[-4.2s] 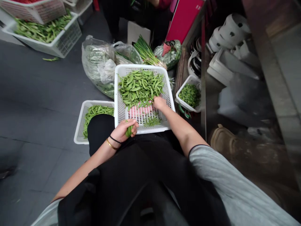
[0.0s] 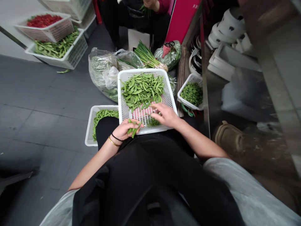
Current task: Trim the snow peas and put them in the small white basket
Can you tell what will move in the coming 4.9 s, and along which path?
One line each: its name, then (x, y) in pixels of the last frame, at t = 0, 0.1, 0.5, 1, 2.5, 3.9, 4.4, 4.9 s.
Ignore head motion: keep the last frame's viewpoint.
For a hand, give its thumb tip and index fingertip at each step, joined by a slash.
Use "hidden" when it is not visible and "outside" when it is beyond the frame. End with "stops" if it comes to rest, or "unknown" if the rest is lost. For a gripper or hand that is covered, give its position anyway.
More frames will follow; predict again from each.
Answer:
handful of snow peas: (132, 131) (132, 131) (132, 127) (127, 122) (132, 131) (133, 125) (135, 121) (131, 124)
green snow pea pod: hidden hidden hidden hidden hidden (144, 116) (142, 116) (139, 124)
left hand: (139, 126)/(142, 127) (140, 127)/(143, 128) (140, 120)/(140, 125) (132, 116)/(130, 117) (141, 126)/(142, 127) (139, 117)/(140, 120) (141, 114)/(137, 116) (139, 121)/(138, 121)
right hand: (152, 115)/(150, 111) (145, 124)/(143, 121) (142, 117)/(140, 121) (149, 103)/(152, 105) (153, 113)/(153, 111) (144, 115)/(141, 114) (145, 114)/(143, 111) (139, 117)/(139, 117)

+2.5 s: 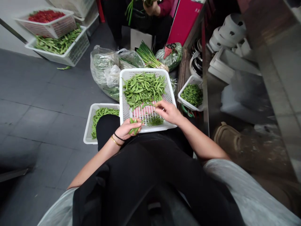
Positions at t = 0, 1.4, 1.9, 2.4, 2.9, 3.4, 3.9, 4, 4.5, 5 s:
handful of snow peas: (134, 128) (134, 123) (137, 119) (133, 122) (127, 119) (138, 127) (130, 120) (129, 119) (134, 121) (132, 125)
green snow pea pod: hidden (144, 114) (143, 114) (140, 122) (135, 115) (142, 132) hidden hidden hidden hidden
green snow pea pod: hidden hidden hidden hidden hidden (147, 107) (146, 106) (145, 107) (143, 124) (141, 122)
left hand: (142, 124)/(143, 125) (140, 115)/(141, 118) (142, 113)/(138, 114) (141, 119)/(139, 119) (135, 113)/(130, 114) (143, 132)/(141, 131) (131, 117)/(137, 117) (133, 118)/(135, 118) (143, 119)/(141, 119) (140, 116)/(135, 118)
right hand: (154, 111)/(155, 110) (145, 113)/(142, 112) (146, 112)/(144, 110) (140, 115)/(141, 115) (151, 109)/(152, 113) (145, 138)/(149, 140) (152, 108)/(151, 108) (150, 106)/(148, 106) (143, 122)/(144, 124) (149, 116)/(150, 118)

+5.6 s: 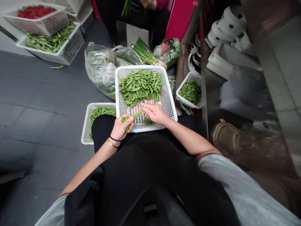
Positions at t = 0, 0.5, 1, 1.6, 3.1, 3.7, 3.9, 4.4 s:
handful of snow peas: (126, 123) (121, 114) (119, 118) (128, 124) (113, 114) (131, 128) (135, 127) (131, 124)
green snow pea pod: (138, 114) (132, 116) hidden hidden hidden hidden hidden hidden
left hand: (133, 118)/(131, 119) (130, 112)/(129, 112) (126, 113)/(125, 114) (137, 120)/(134, 118) (119, 106)/(117, 108) (141, 124)/(136, 124) (143, 120)/(137, 122) (139, 118)/(135, 119)
right hand: (143, 109)/(146, 116) (146, 115)/(149, 120) (151, 105)/(153, 104) (138, 114)/(138, 115) (156, 115)/(155, 113) (155, 113)/(156, 114) (146, 118)/(150, 122) (150, 110)/(152, 113)

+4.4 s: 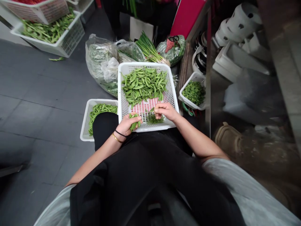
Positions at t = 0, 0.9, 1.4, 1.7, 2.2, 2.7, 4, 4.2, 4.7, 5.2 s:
handful of snow peas: (135, 123) (135, 126) (129, 117) (79, 107) hidden hidden hidden hidden hidden hidden
green snow pea pod: hidden hidden hidden hidden hidden hidden (141, 120) (144, 126) (136, 130) (134, 111)
left hand: (143, 118)/(139, 119) (144, 124)/(141, 122) (135, 113)/(131, 112) (88, 101)/(81, 102) (93, 111)/(90, 109) (111, 110)/(110, 105) (140, 117)/(139, 117) (145, 121)/(145, 122) (145, 126)/(145, 128) (131, 110)/(133, 106)
right hand: (154, 110)/(156, 113) (149, 120)/(150, 118) (151, 116)/(152, 122) (158, 120)/(156, 119) (155, 96)/(159, 99) (151, 100)/(150, 103) (145, 120)/(149, 124) (144, 126)/(147, 130) (147, 125)/(149, 125) (156, 117)/(160, 121)

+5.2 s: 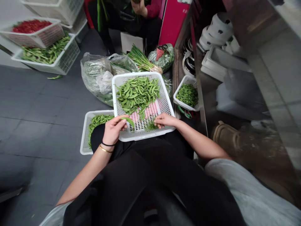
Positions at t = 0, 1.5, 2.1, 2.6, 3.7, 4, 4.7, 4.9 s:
green snow pea pod: (129, 121) (130, 133) (119, 125) (129, 133) hidden hidden hidden hidden
green snow pea pod: hidden (136, 135) (132, 125) (139, 130) hidden hidden hidden hidden
left hand: (127, 121)/(128, 116) (138, 127)/(139, 132) (131, 121)/(128, 126) (139, 134)/(137, 134) (141, 125)/(140, 122) (139, 128)/(136, 125) (141, 133)/(139, 131) (140, 133)/(139, 131)
right hand: (153, 123)/(157, 127) (142, 124)/(143, 126) (154, 114)/(156, 119) (140, 124)/(143, 129) (139, 125)/(144, 126) (149, 123)/(149, 120) (144, 128)/(144, 132) (160, 107)/(158, 111)

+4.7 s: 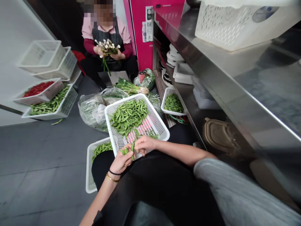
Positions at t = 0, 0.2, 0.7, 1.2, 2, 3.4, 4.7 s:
small bunch of snow peas: (126, 151) (123, 152) (132, 162) (117, 150) (126, 149) (127, 157) (116, 150)
left hand: (134, 151)/(133, 150) (133, 152)/(133, 151) (139, 164)/(138, 167) (115, 142)/(118, 145) (132, 146)/(132, 144) (132, 153)/(134, 152) (124, 144)/(123, 145)
right hand: (135, 146)/(138, 150) (146, 124)/(146, 128) (136, 159)/(143, 158) (140, 137)/(145, 141) (134, 146)/(138, 147) (144, 135)/(142, 139) (131, 136)/(134, 137)

